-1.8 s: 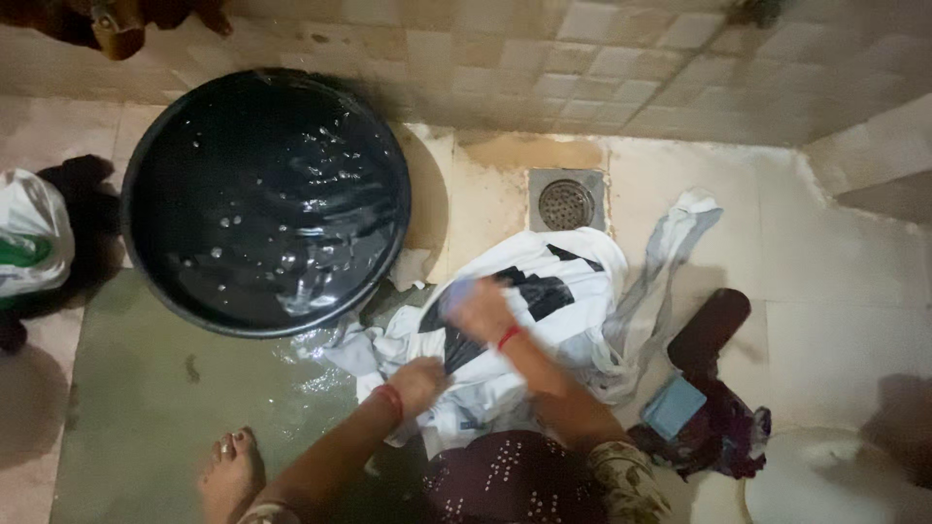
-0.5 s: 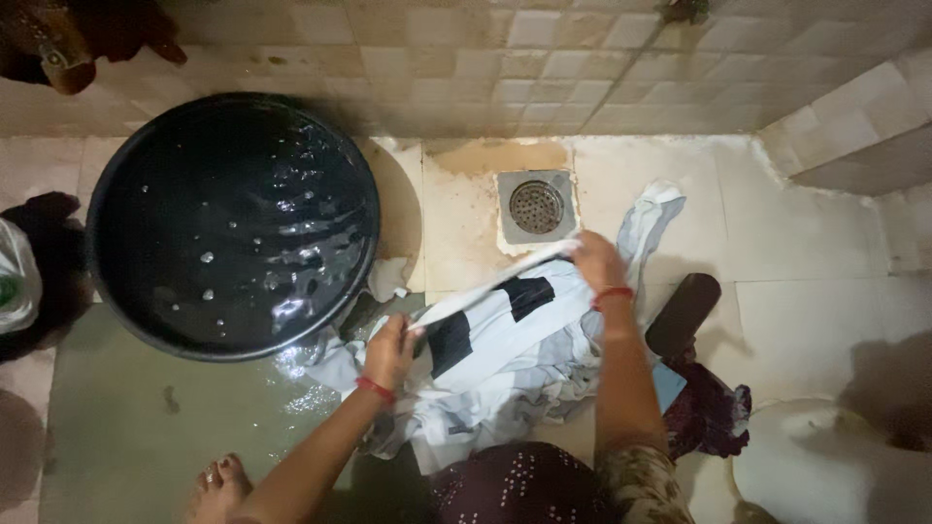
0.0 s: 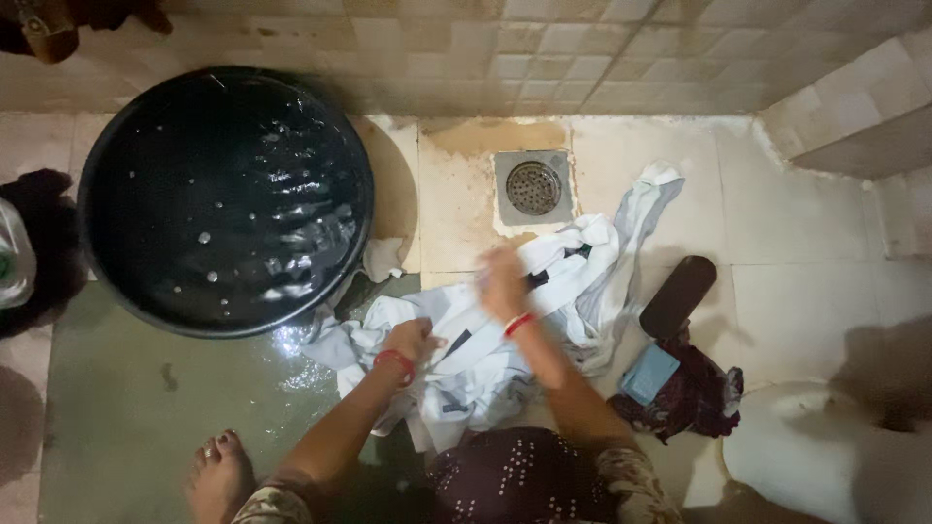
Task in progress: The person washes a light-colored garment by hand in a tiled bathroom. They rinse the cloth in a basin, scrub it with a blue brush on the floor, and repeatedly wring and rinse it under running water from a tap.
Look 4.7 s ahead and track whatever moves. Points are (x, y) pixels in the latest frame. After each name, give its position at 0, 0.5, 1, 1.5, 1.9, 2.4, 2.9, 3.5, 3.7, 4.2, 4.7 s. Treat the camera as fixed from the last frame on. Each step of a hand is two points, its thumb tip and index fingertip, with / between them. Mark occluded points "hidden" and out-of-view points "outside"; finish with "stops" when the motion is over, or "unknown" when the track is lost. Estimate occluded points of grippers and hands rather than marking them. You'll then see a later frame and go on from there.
white and grey garment: (488, 342) (484, 347) (493, 339) (484, 348) (510, 339) (496, 343) (475, 362) (473, 364) (473, 367) (477, 368) (481, 345)
small blue soap bar: hidden (496, 277) (553, 248) (557, 284) (578, 278) (542, 278) (506, 279) (506, 293) (506, 298) (497, 296) (624, 288)
left hand: (441, 342)/(426, 338) (429, 358)/(418, 347) (446, 317)/(443, 313) (383, 364)/(370, 350) (493, 281)/(500, 275) (455, 308)/(450, 308) (446, 348)/(437, 341) (449, 343)/(446, 341) (447, 343)/(447, 338) (461, 316)/(461, 303) (406, 275)/(403, 264)
right hand: (480, 276)/(487, 265) (499, 274)/(501, 275) (545, 251)/(559, 230) (549, 282)/(563, 261) (566, 277)/(577, 264) (575, 266)/(577, 261) (485, 296)/(483, 274) (508, 283)/(519, 287) (491, 300)/(503, 309) (499, 303)/(495, 281) (621, 266)/(633, 253)

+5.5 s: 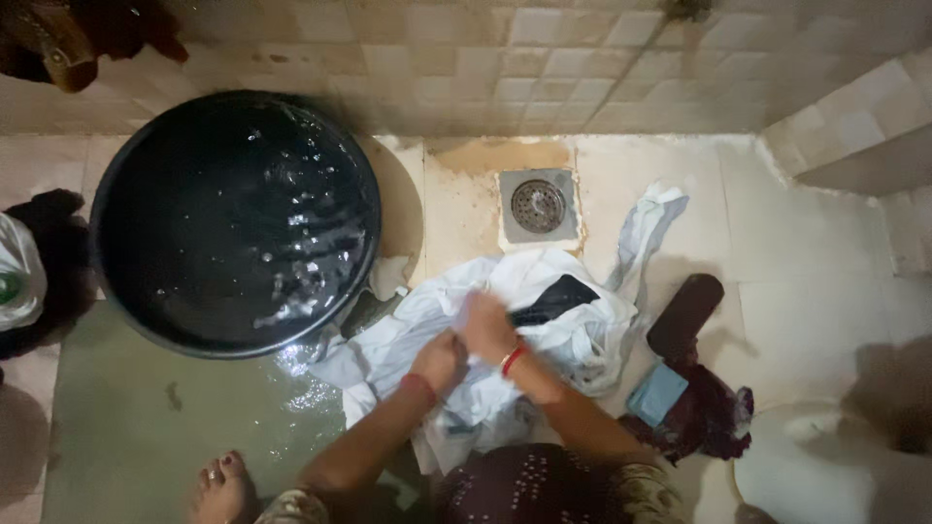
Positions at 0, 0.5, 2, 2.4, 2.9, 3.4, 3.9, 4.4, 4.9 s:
white and grey garment: (488, 342) (491, 340) (493, 347) (475, 355) (492, 321) (462, 343) (473, 331) (499, 358) (456, 351)
small blue soap bar: (467, 310) (465, 306) (582, 312) (549, 330) (623, 281) (459, 282) (548, 290) (538, 308) (528, 325)
left hand: (460, 360)/(459, 357) (458, 364)/(458, 350) (483, 295)/(487, 251) (443, 314)/(440, 280) (469, 304)/(465, 265) (415, 398)/(406, 388) (436, 384)/(427, 371) (528, 319)/(546, 305) (389, 335)/(378, 334)
right hand: (474, 312)/(471, 293) (475, 297)/(480, 277) (577, 322)/(583, 303) (554, 336)/(550, 314) (598, 276)/(618, 270) (466, 293)/(471, 280) (525, 302)/(533, 298) (602, 368)/(603, 357) (525, 333)/(523, 311)

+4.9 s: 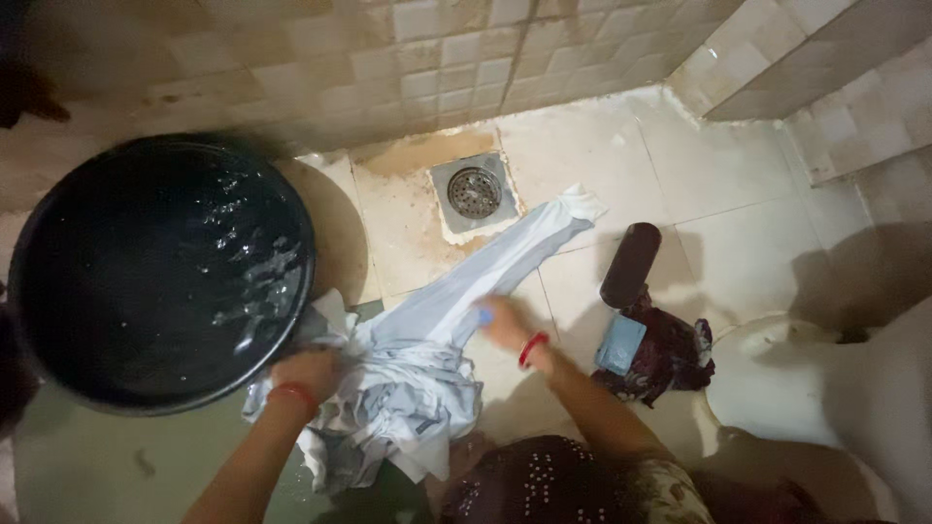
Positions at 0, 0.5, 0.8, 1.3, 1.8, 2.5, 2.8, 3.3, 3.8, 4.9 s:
white and grey garment: (415, 357) (410, 362) (408, 360) (373, 360) (380, 358) (390, 353) (389, 351) (399, 348) (372, 366) (388, 372)
small blue soap bar: (484, 314) (577, 225) (618, 209) (396, 324) (411, 335) (570, 243) (433, 310) (565, 221) (529, 241) (588, 218)
left hand: (343, 357)/(333, 358) (399, 326)/(401, 311) (411, 289)/(412, 269) (395, 417)/(392, 418) (402, 417)/(395, 414) (399, 420)/(385, 417) (414, 408)/(408, 407) (485, 323)/(506, 312) (416, 382)/(417, 383) (378, 350)/(372, 328)
right hand: (482, 323)/(476, 302) (571, 232)/(581, 216) (588, 219)/(599, 210) (413, 330)/(409, 320) (434, 325)/(437, 322) (545, 260)/(549, 255) (439, 319)/(443, 318) (545, 237)/(557, 225) (503, 270)/(506, 259) (583, 216)/(583, 207)

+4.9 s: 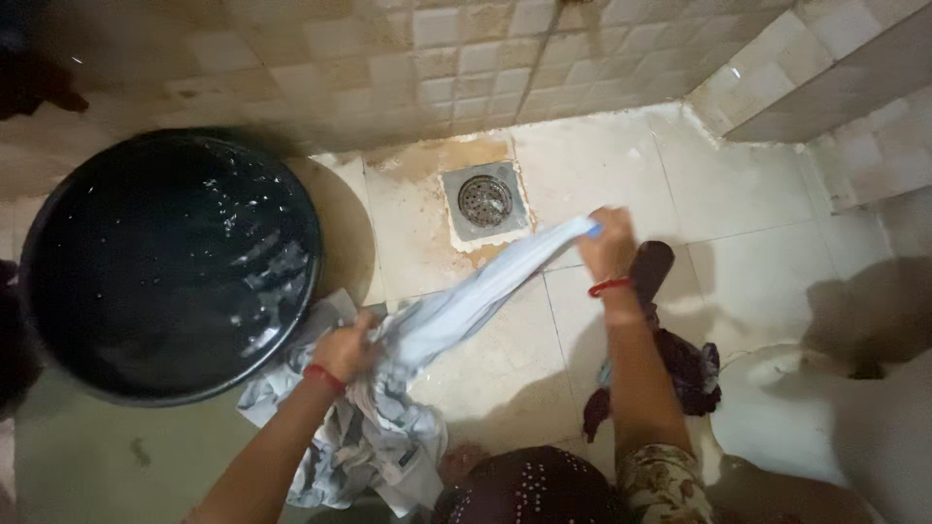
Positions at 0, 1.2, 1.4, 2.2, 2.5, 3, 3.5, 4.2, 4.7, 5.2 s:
white and grey garment: (386, 371) (372, 354) (375, 356) (372, 376) (364, 382) (368, 377) (349, 387) (342, 390) stops
small blue soap bar: (594, 230) (403, 314) (549, 224) (511, 252) (444, 321) (587, 301) stops
left hand: (378, 349)/(373, 326) (405, 399)/(414, 374) (426, 384)/(425, 364) (376, 367)/(384, 354) (395, 359)/(392, 351) (408, 361)/(400, 350) (446, 256)/(451, 260) (471, 266)/(477, 277) (451, 236)/(450, 261) (460, 257)/(453, 265)
right hand: (591, 227)/(591, 218) (442, 300)/(447, 292) (522, 248)/(532, 232) (487, 285)/(491, 282) (447, 315)/(458, 309) (548, 278)/(563, 264) (463, 276)/(463, 273) (476, 252)/(466, 247) (469, 259)/(456, 258) (472, 284)/(474, 280)

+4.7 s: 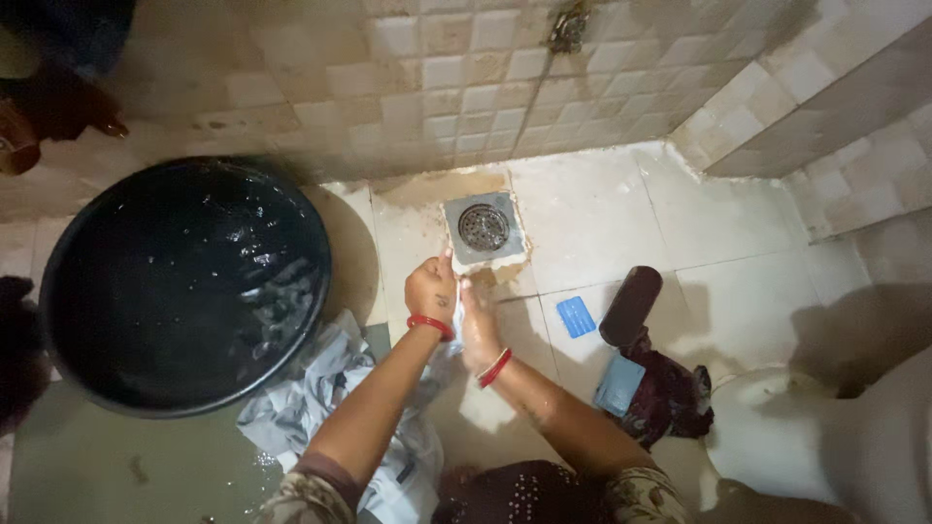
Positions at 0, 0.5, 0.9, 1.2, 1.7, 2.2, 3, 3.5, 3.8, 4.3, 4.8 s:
white and grey garment: (342, 408) (345, 410) (352, 409) (349, 412) (353, 412) (354, 408) (362, 402) (358, 402) (347, 414) (349, 407) (367, 395)
left hand: (455, 260)/(454, 284) (464, 279)/(456, 288) (461, 300)/(465, 301) (450, 304)/(456, 299) (446, 287)/(453, 297) (479, 289)/(493, 294) (473, 376)/(478, 356) (431, 345)/(425, 326) (474, 321)/(476, 315) (458, 314)/(459, 323) (468, 358)/(453, 337)
right hand: (473, 281)/(460, 281) (475, 304)/(477, 301) (479, 313)/(481, 301) (480, 312)/(478, 297) (472, 311)/(470, 306) (528, 317)/(526, 303) (555, 327)/(550, 311) (537, 330)/(543, 318) (497, 307)/(498, 287) (469, 302)/(465, 312) (582, 257)/(557, 259)

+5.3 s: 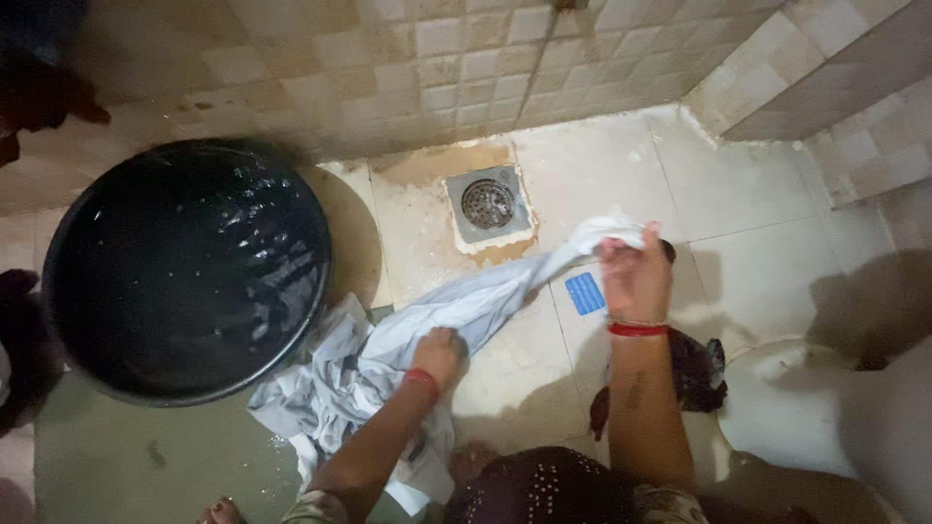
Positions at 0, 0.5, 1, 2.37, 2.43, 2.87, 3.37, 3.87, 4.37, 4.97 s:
white and grey garment: (379, 371) (377, 381) (358, 379) (362, 383) (365, 385) (376, 385) (356, 390) (360, 388) (350, 389) (345, 423)
small blue soap bar: (585, 293) (585, 293) (585, 293) (520, 242) (527, 249) (579, 290) (633, 332) stops
dark maroon scrub brush: (664, 255) (664, 255) (664, 255) (664, 255) (664, 255) (619, 275) (432, 318) (473, 298) (588, 324) (583, 366)
left hand: (460, 348)/(454, 344) (461, 373)/(454, 359) (408, 331)/(393, 301) (399, 388)/(402, 378) (406, 382)/(407, 373) (393, 307)/(389, 311) (439, 364)/(444, 349) (438, 363)/(434, 364) (432, 363)/(428, 339) (444, 334)/(441, 312)
right hand: (653, 232)/(637, 234) (709, 227)/(686, 230) (561, 254)/(576, 237) (506, 256)/(511, 239) (521, 258)/(529, 248) (598, 284)/(631, 279) (452, 309)/(460, 320) (492, 290)/(493, 280) (567, 345)/(602, 310) (513, 339)/(487, 290)

